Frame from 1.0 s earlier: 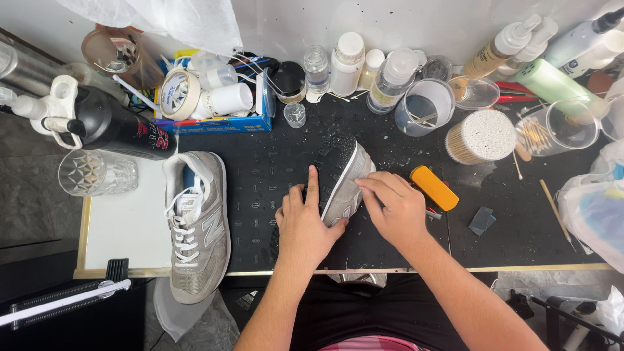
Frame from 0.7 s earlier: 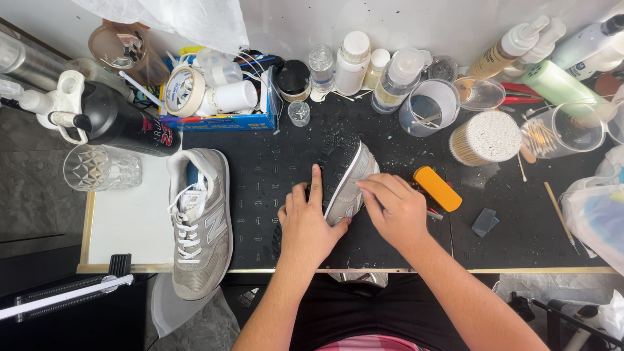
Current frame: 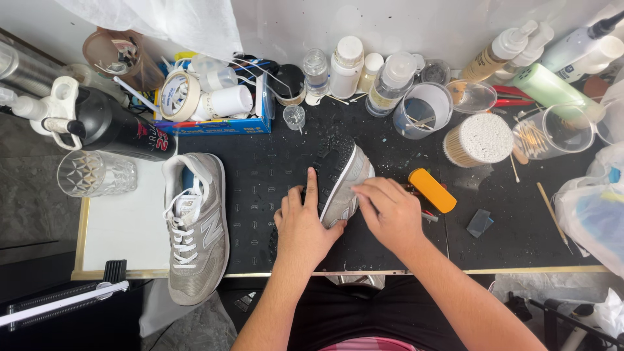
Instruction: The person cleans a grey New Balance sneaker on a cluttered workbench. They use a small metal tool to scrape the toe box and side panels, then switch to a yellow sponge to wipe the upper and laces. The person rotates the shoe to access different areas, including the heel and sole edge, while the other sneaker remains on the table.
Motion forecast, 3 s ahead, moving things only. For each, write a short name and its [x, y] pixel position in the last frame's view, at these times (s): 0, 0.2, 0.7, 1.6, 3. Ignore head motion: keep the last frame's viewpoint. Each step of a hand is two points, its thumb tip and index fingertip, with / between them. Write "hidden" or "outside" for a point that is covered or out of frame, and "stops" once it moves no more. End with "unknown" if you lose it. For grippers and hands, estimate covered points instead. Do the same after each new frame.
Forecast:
small scraping tool: [353, 190] [345, 199] [350, 187] [354, 197] [373, 182]
left hand: [345, 228]/[309, 170] [345, 227]/[308, 169] [345, 227]/[307, 170] [344, 228]/[307, 169] [357, 221]/[338, 156]
right hand: [358, 194]/[354, 187] [353, 204]/[349, 196] [357, 195]/[353, 188] [362, 202]/[359, 194] [378, 187]/[377, 182]

